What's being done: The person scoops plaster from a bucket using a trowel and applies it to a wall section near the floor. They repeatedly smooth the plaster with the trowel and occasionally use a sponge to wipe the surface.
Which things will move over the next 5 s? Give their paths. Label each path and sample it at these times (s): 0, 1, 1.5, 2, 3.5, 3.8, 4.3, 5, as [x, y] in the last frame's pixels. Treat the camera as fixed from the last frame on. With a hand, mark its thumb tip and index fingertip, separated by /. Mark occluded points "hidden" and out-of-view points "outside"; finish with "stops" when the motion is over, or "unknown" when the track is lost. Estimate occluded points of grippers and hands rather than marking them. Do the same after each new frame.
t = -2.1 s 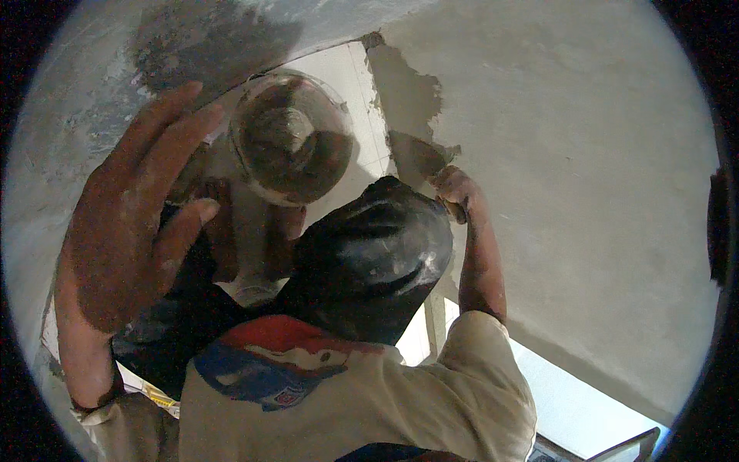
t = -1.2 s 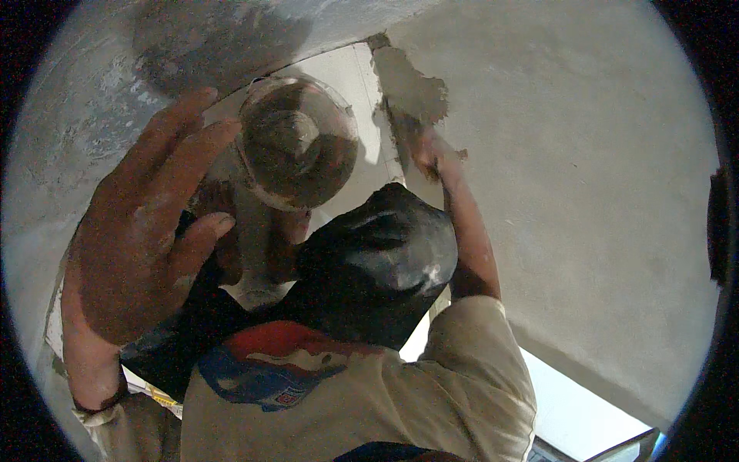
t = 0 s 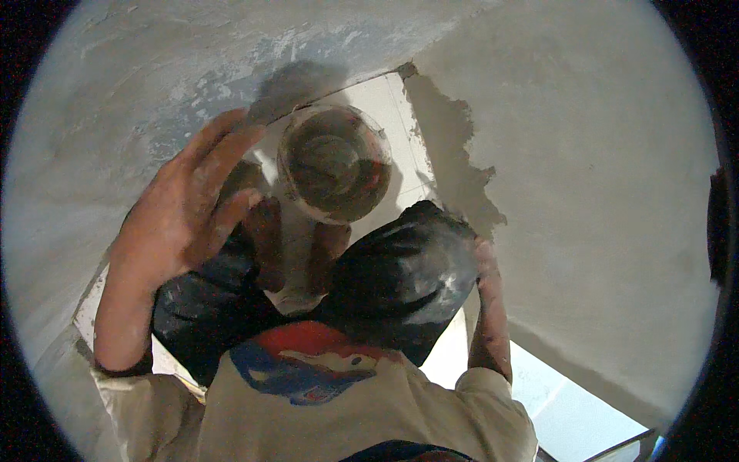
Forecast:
pointed metal trowel: [471, 231] [326, 174] [356, 151] [402, 102] [401, 94] [413, 98] [433, 114] [349, 179]
plaster bucket: [335, 163] [323, 160] [328, 160] [325, 163] [331, 162] [319, 164] [336, 161] [381, 163]
left hand: [242, 196]/[251, 130] [289, 180]/[285, 170] [283, 177]/[279, 165] [279, 155]/[271, 150] [278, 152]/[270, 148] [268, 161]/[257, 154] [282, 150]/[285, 140] [357, 145]/[346, 134]
right hand: [464, 230]/[466, 220] [354, 174]/[356, 171] [377, 174]/[381, 163] [389, 128]/[398, 124] [385, 120]/[390, 118] [397, 112]/[404, 112] [422, 144]/[429, 133] [365, 205]/[364, 205]

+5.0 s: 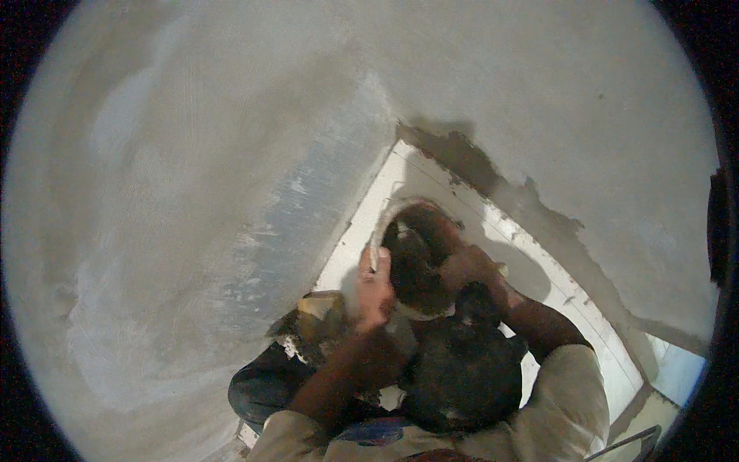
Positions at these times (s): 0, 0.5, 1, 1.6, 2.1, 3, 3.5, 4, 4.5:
pointed metal trowel: [425, 266] [427, 283] [461, 220] [435, 169] [437, 145] [426, 152] [420, 143] [422, 148] [454, 147]
plaster bucket: [418, 254] [413, 260] [395, 269] stops
left hand: [386, 253]/[380, 243] [371, 255]/[370, 242] [340, 279]/[359, 272] [341, 284]/[350, 278] [342, 286]/[349, 280] [336, 284]/[346, 276] [338, 286]/[345, 280] [345, 289]/[344, 281] [340, 285]/[346, 279]
right hand: [451, 281]/[452, 280] [451, 291]/[451, 287] [467, 257]/[470, 236] [444, 196]/[452, 192] [443, 169]/[453, 168] [430, 181]/[439, 169] [425, 174]/[435, 170] [434, 176]/[443, 175] [456, 173]/[462, 175]

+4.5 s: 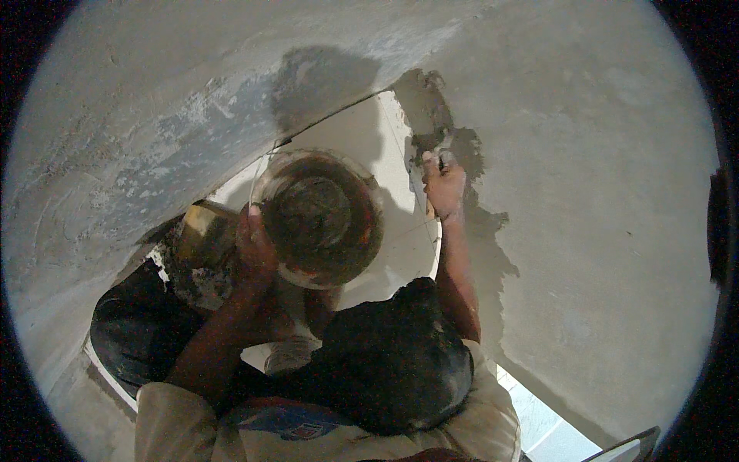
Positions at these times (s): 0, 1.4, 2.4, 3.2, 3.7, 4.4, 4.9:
pointed metal trowel: [441, 134] [419, 161] [430, 124] [429, 119] [412, 149] [422, 155] [430, 158]
right hand: [427, 157]/[430, 161] [414, 191]/[422, 193] [414, 154]/[422, 157] [417, 145]/[425, 150] [407, 167]/[415, 167] [418, 182]/[427, 184] [421, 185]/[429, 185]

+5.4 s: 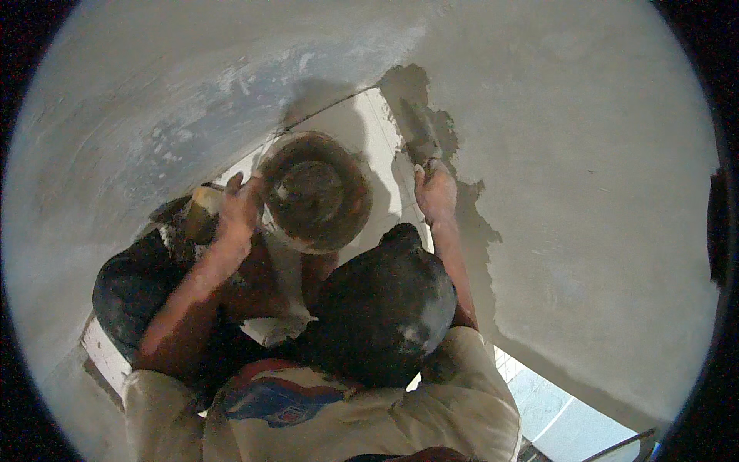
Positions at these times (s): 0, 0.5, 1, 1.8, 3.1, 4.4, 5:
pointed metal trowel: [421, 141] [408, 114] [402, 96] [436, 95] [423, 88] [408, 97] [412, 119]
left hand: [247, 175]/[243, 179] [230, 279]/[238, 234] [252, 288]/[248, 279] [232, 321]/[227, 308] [255, 289]/[258, 243] [229, 276]/[229, 237] [229, 269]/[230, 232]
right hand: [417, 167]/[425, 166] [403, 140]/[411, 138] [400, 119]/[407, 116] [438, 118]/[444, 116] [413, 113]/[423, 118] [393, 127]/[410, 121] [398, 149]/[407, 148]

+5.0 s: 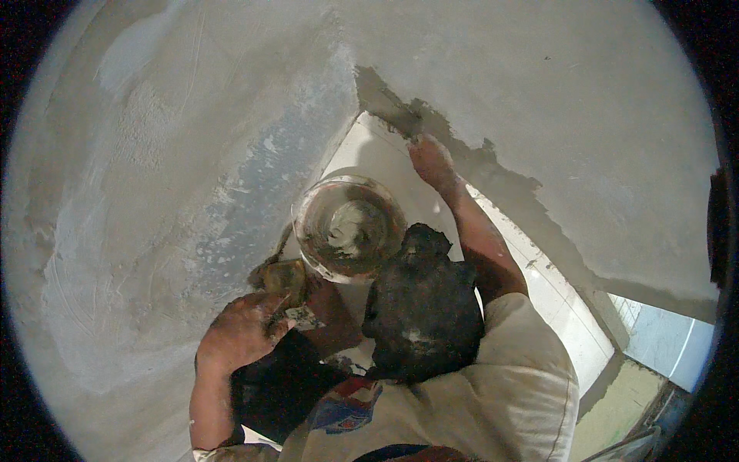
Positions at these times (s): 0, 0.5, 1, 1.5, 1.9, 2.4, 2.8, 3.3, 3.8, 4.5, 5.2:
pointed metal trowel: [404, 119] [411, 130] [412, 126] [412, 189] [391, 176] [422, 165] [403, 158] [393, 171] [404, 193] [455, 185] [463, 182]
yellow sponge: [283, 278] [283, 278] [283, 278] [283, 278] [283, 278] [283, 278] [283, 278] [284, 288] [290, 277] [330, 201] [288, 280]
paper cement bag: hidden hidden hidden hidden [265, 393] [265, 393] [284, 425] [278, 430] stops
left hand: [291, 323]/[285, 295] [290, 320]/[282, 289] [291, 321]/[281, 295] [210, 297]/[219, 261] [300, 258]/[294, 246] [313, 277]/[297, 261] [307, 384]/[296, 383] [313, 291]/[284, 276] [310, 272]/[302, 255] [362, 200]/[360, 187] [296, 277]/[285, 264]
right hand: [409, 153]/[419, 145] [410, 164]/[415, 154] [413, 154]/[422, 146] [441, 205]/[438, 191] [417, 181]/[408, 156] [432, 179]/[417, 160] [406, 172]/[402, 158] [405, 193]/[401, 181] [418, 204]/[424, 195] [453, 196]/[459, 185] [474, 187]/[469, 171]

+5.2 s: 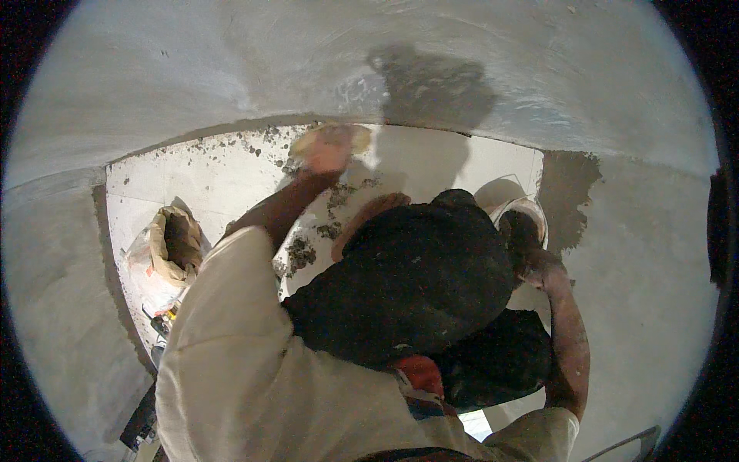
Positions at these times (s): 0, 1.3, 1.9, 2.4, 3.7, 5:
pointed metal trowel: [520, 256] [526, 262] hidden hidden hidden [555, 279]
yellow sponge: [330, 142] [240, 158] [370, 168] [331, 189] [300, 266] [285, 158]
left hand: [342, 150]/[346, 128] [252, 157]/[249, 139] [371, 196]/[384, 185] [327, 213]/[341, 202] [305, 288]/[314, 278] [288, 177]/[286, 165]
right hand: [522, 269]/[529, 257] [524, 268]/[528, 254] [552, 257]/[549, 250] [551, 248]/[547, 245] [557, 241]/[554, 241] [544, 259]/[542, 256]

